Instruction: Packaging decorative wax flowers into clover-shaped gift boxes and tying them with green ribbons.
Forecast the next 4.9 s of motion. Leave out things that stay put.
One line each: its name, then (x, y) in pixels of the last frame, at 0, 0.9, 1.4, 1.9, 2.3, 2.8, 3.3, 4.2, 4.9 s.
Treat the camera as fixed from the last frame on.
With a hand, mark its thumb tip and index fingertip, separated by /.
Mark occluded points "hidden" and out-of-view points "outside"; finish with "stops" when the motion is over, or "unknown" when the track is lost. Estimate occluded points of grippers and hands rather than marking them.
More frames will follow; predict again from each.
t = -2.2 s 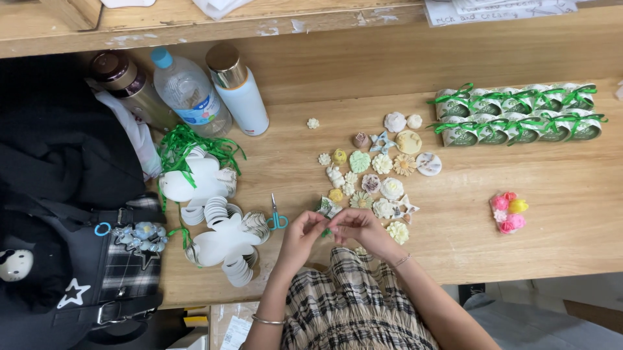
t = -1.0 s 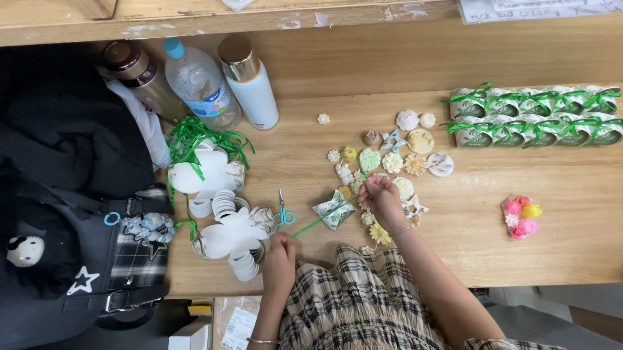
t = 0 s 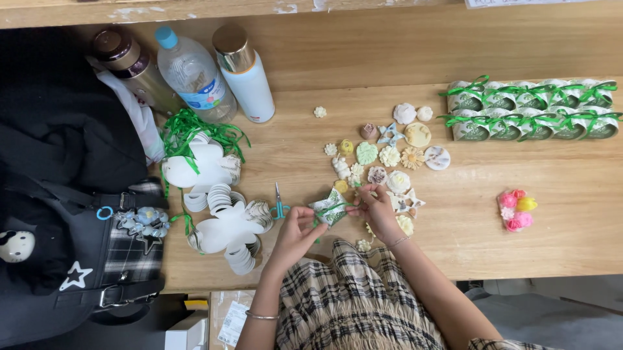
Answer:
green and white paper gift box: (330, 208) (330, 207) (332, 209) (329, 209) (332, 208) (331, 205) (328, 206) (328, 204) (321, 195)
green ribbon: (330, 208) (330, 208) (333, 208) (329, 209) (332, 207) (333, 206) (330, 207) (324, 206) (316, 201)
left hand: (322, 222)/(313, 214) (325, 218)/(317, 208) (326, 214)/(320, 212) (320, 221)/(321, 221) (315, 217)/(316, 219) (315, 217)/(317, 219) (320, 211)/(324, 212) (322, 214)/(323, 204) (310, 204)/(309, 201)
right hand: (362, 191)/(362, 189) (346, 207)/(343, 196) (346, 205)/(344, 196) (354, 196)/(347, 193) (378, 179)/(360, 185) (355, 235)/(352, 226) (342, 215)/(347, 208) (334, 216)/(332, 213) (323, 209)/(324, 207)

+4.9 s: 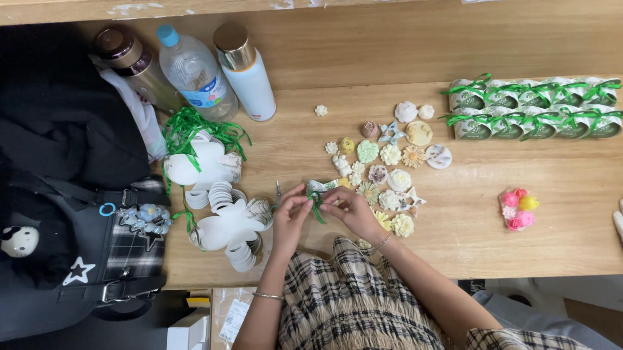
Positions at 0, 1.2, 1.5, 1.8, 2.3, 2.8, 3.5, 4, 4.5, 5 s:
green ribbon: (315, 200) (317, 205) (318, 205) (325, 207) (328, 209) (333, 206) (331, 205) (323, 202) stops
left hand: (310, 203)/(308, 200) (317, 208)/(314, 194) (316, 205)/(314, 198) (317, 204)/(313, 200) (318, 207)/(314, 205) (322, 208)/(321, 200) (320, 204)/(317, 201) (323, 207)/(315, 195) (325, 212)/(326, 213) (316, 217)/(313, 216)
right hand: (323, 208)/(324, 206) (322, 203)/(322, 197) (322, 206)/(318, 196) (322, 203)/(319, 197) (325, 197)/(326, 193) (327, 195)/(329, 190) (328, 198)/(330, 186) (328, 201)/(328, 182) (331, 203)/(333, 185) (336, 194)/(337, 181)

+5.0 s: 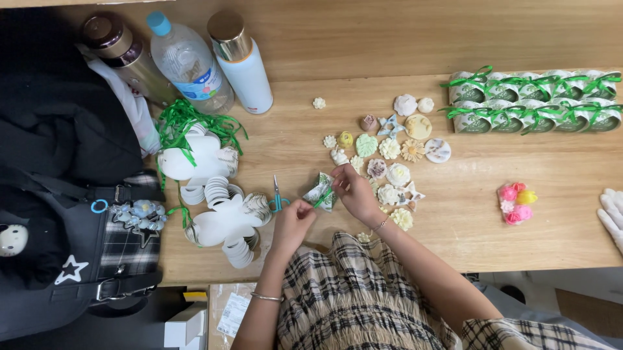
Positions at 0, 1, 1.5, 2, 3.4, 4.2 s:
green and white paper gift box: (320, 193) (320, 191) (317, 193) (328, 189) (485, 139) (473, 147)
green ribbon: (322, 197) (316, 193) (312, 194) (324, 191) (487, 136) (473, 144)
left hand: (314, 212)/(311, 210) (305, 202)/(299, 201) (302, 204)/(293, 194) (303, 229)/(306, 227) (304, 236)/(306, 235) (303, 233)/(304, 233)
right hand: (335, 188)/(335, 175) (341, 180)/(338, 172) (332, 182)/(330, 170) (329, 189)/(327, 185) (455, 163)/(462, 157) (465, 163)/(465, 161)

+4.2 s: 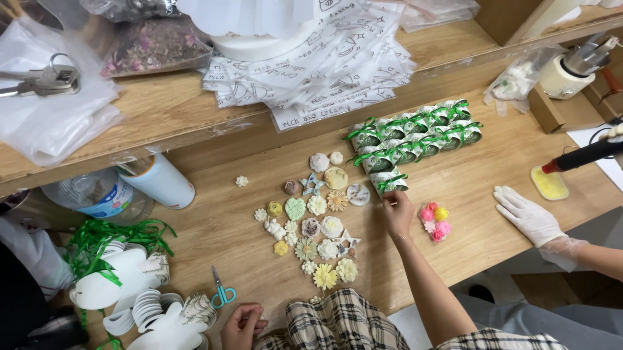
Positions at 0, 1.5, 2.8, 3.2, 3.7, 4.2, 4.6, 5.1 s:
small printed plastic bag: hidden hidden (310, 305) outside outside outside (176, 349) (226, 329)
left hand: (258, 309)/(259, 307) (351, 64)/(339, 43) (303, 296)/(307, 259) outside/(255, 339) outside outside outside outside
right hand: (386, 198)/(386, 196) (355, 36)/(367, 46) (329, 279)/(332, 265) outside/(222, 333) (235, 325)/(234, 323) outside outside/(207, 345) (247, 335)/(249, 314)

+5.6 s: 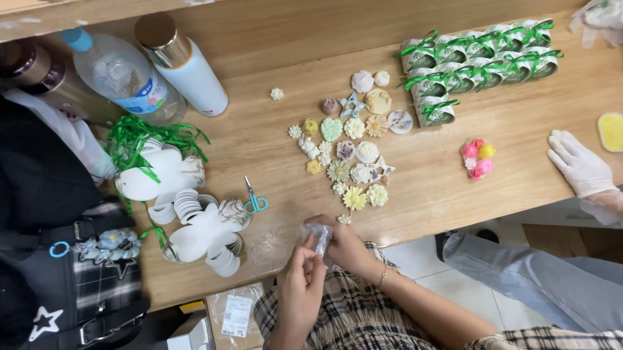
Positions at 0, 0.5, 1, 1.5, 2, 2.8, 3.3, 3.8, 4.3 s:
small printed plastic bag: (315, 239) (336, 256) (342, 255) (335, 251) (325, 258) (325, 266) (303, 280) (277, 285) (272, 282)
sage green daisy wax flower: (338, 170) (338, 170) (338, 170) (338, 170) (344, 172) (348, 158) (334, 157) (305, 178) (291, 179)
left hand: (322, 260)/(316, 260) (356, 280)/(316, 224) (365, 269)/(331, 218) (339, 257)/(323, 253) (329, 259)/(313, 262) (328, 269)/(313, 268) (302, 283)/(287, 280) (278, 288)/(262, 286) (272, 288)/(257, 282)
right hand: (318, 242)/(309, 220) (324, 255)/(324, 256) (329, 245)/(323, 248) (336, 223)/(326, 222) (335, 183)/(359, 163) (355, 167)/(357, 149) (369, 147)/(343, 132) (318, 173)/(304, 158) (313, 175)/(293, 153)

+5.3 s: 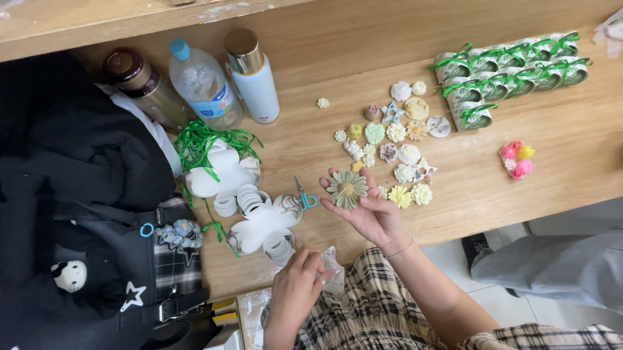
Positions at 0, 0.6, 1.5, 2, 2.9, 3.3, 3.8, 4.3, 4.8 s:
small printed plastic bag: (331, 271) (356, 259) (383, 228) (375, 220) (376, 225) (378, 222) (389, 212) (389, 218) (364, 189)
sage green daisy wax flower: (347, 189) (377, 169) (402, 143) (410, 142) (398, 191) (392, 189) (405, 189) (394, 184) (383, 179)
left hand: (331, 274)/(317, 270) (357, 261)/(342, 258) (386, 230)/(371, 230) (374, 220)/(361, 221) (376, 226)/(363, 207) (382, 215)/(368, 186) (396, 210)/(379, 182) (410, 211)/(391, 175) (353, 202)/(333, 195)
right hand: (361, 203)/(364, 169) (405, 165)/(360, 166) (425, 139)/(385, 143) (421, 127)/(394, 148) (404, 209)/(394, 176) (397, 203)/(384, 177) (403, 189)/(400, 178) (386, 186)/(381, 177) (392, 169)/(393, 166)

